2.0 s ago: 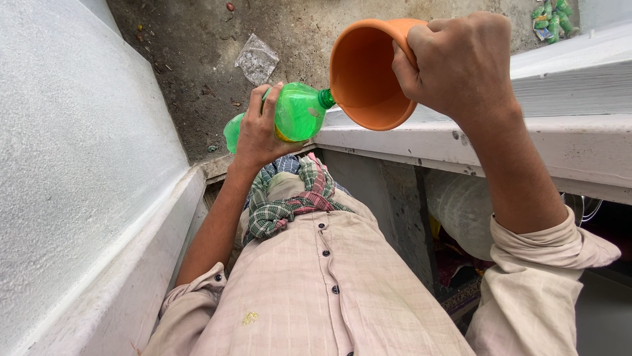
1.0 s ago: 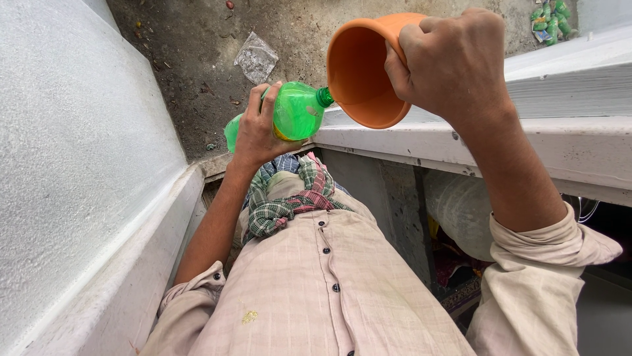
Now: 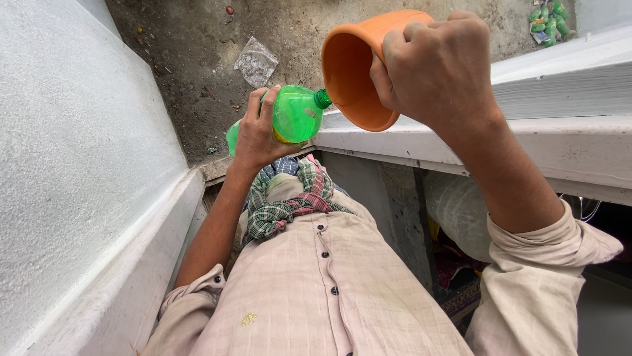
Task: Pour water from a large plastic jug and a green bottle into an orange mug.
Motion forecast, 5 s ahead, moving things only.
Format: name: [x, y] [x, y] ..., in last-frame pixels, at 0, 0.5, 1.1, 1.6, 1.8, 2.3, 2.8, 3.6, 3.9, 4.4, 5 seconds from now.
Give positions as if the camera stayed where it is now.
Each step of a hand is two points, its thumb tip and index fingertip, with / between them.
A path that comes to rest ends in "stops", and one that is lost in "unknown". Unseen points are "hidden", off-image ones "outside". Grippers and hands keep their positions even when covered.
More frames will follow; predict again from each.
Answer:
green plastic bottle with yellow label: [281, 119] [283, 119] [295, 120] [344, 177] [381, 218] [495, 326] [494, 297] [459, 277] stops
orange plastic mug: [369, 69] [371, 67] [388, 107] [406, 241] [410, 254] [399, 305] [420, 330] [429, 325] [426, 326] [425, 337] [482, 352]
small green bottle cap: hidden hidden hidden hidden hidden hidden hidden [450, 264] [439, 297] [445, 303] [443, 305]
left hand: [307, 141]/[278, 86] [307, 142]/[279, 87] [315, 146]/[285, 91] [349, 202]/[349, 154] [382, 247]/[395, 195] [482, 352]/[529, 314] [489, 318]/[516, 288] [456, 283]/[462, 267] [450, 304]/[449, 300] [452, 312]/[455, 303] [485, 242]/[477, 263]
right hand: [382, 54]/[416, 73] [372, 57]/[412, 77] [426, 98]/[442, 123] [421, 260]/[408, 272] [422, 275]/[407, 282] [398, 322]/[389, 322] [419, 349]/[414, 348] [430, 344]/[424, 342] [426, 344]/[421, 342] [423, 355]/[419, 353] outside

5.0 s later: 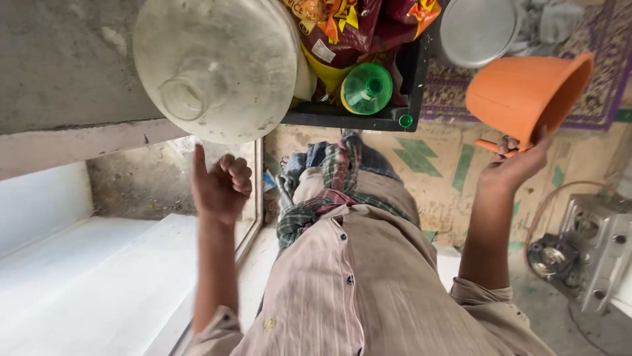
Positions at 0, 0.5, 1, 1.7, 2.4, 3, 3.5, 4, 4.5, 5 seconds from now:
orange plastic mug: [528, 97] [425, 147] [378, 167] [372, 181] [356, 207] [251, 240] [91, 291] [37, 291] [30, 282] [48, 278]
large translucent plastic water jug: [217, 61] [216, 60] [244, 103] [247, 117] [241, 236] [141, 289] outside outside outside outside
left hand: [190, 149]/[231, 158] [169, 70]/[218, 54] [235, 149]/[259, 150] [277, 276]/[287, 248] [291, 315]/[313, 298] [169, 320]/[167, 296] [10, 334]/outside outside outside [19, 289]/[6, 281]
right hand: [548, 132]/[530, 133] [458, 173]/[448, 173] [414, 183]/[404, 191] [385, 180]/[380, 190] [348, 187]/[357, 185] [261, 225]/[275, 226] [93, 277]/[120, 268] [31, 276]/[63, 267] [21, 265]/[56, 259] [22, 258]/[52, 252]

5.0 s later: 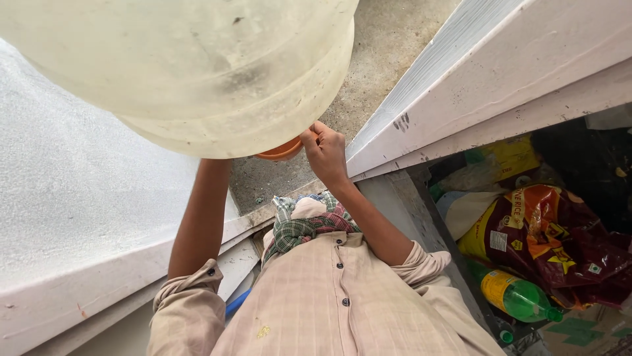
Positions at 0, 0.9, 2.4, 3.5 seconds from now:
orange plastic mug: [280, 149] [291, 152] [292, 137] [303, 153]
large translucent plastic water jug: [197, 69] [204, 50] [199, 40] [211, 69]
left hand: [244, 123]/[240, 106] [243, 123]/[236, 102] [249, 142]/[235, 118] [288, 152]/[279, 117]
right hand: [304, 128]/[305, 142] [304, 126]/[308, 144] [310, 122]/[306, 132] [324, 164]/[320, 166]

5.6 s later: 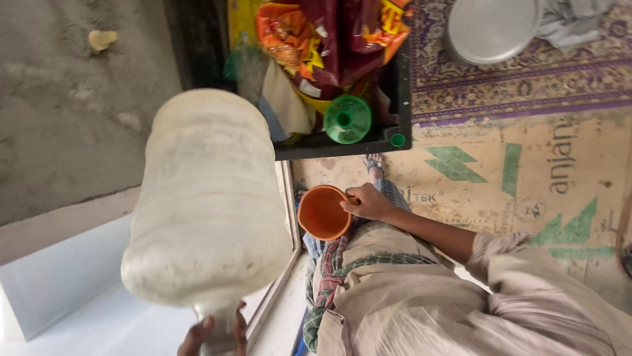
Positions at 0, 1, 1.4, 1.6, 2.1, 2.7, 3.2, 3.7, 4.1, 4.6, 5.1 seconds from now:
green plastic bottle with yellow label: [347, 119] [347, 119] [347, 119] [346, 116] [247, 269] [178, 330] [157, 333] [147, 327] stops
orange plastic mug: [325, 212] [346, 204] [362, 200] [372, 196] [295, 233] [210, 276] outside outside [66, 355] stops
large translucent plastic water jug: [205, 203] [226, 137] stops
left hand: [212, 311]/[237, 301] [263, 226]/[263, 232] [374, 119]/[331, 94] [354, 107]/[344, 100] [237, 346]/[212, 319] [146, 349]/[147, 348] [123, 340]/[119, 341] [109, 331]/[107, 331] stops
right hand: [344, 205]/[352, 205] [364, 201]/[378, 201] [382, 200]/[396, 203] [393, 200]/[408, 207] [368, 200]/[376, 199] [207, 264]/[217, 258] [75, 349]/[80, 340] [48, 352]/[53, 344] [45, 353]/[49, 343] [41, 353]/[44, 344] [41, 355]/[44, 345]

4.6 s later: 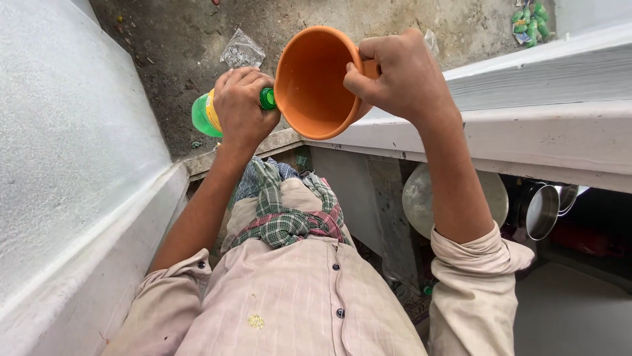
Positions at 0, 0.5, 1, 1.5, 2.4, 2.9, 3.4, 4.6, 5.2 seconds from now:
green plastic bottle with yellow label: [227, 109] [220, 110] [218, 110] [220, 111] [218, 111] [218, 113] [220, 115] [222, 119] [223, 122]
right hand: [352, 67]/[363, 72] [344, 62]/[354, 64] [343, 56]/[356, 57] [344, 55]/[357, 57] [340, 55]/[354, 54] [340, 55]/[353, 51] [341, 61]/[356, 56] [336, 61]/[354, 53] [323, 63]/[346, 56]

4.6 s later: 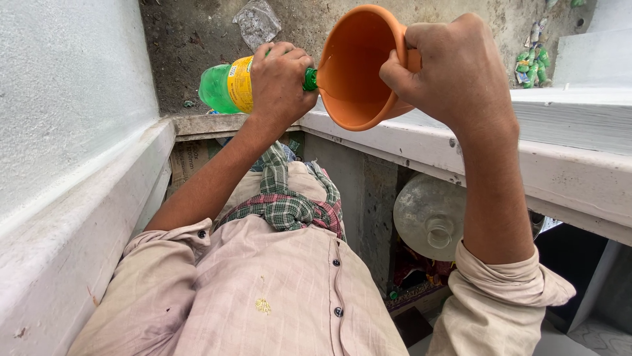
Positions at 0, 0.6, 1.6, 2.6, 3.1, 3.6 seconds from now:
green plastic bottle with yellow label: [249, 84] [248, 87] [250, 89] [316, 141] [372, 211] [388, 256]
orange plastic mug: [365, 68] [362, 68] [360, 68] [395, 292] [424, 269] [408, 252]
left hand: [311, 78]/[308, 70] [313, 77]/[307, 74] [315, 78]/[307, 76] [323, 125]/[326, 120] [379, 201]/[380, 197] [396, 248]/[396, 245]
right hand: [390, 53]/[409, 50] [377, 51]/[401, 50] [361, 61]/[392, 62] [403, 320]/[389, 316] [411, 276]/[402, 269] [394, 263]/[384, 267]

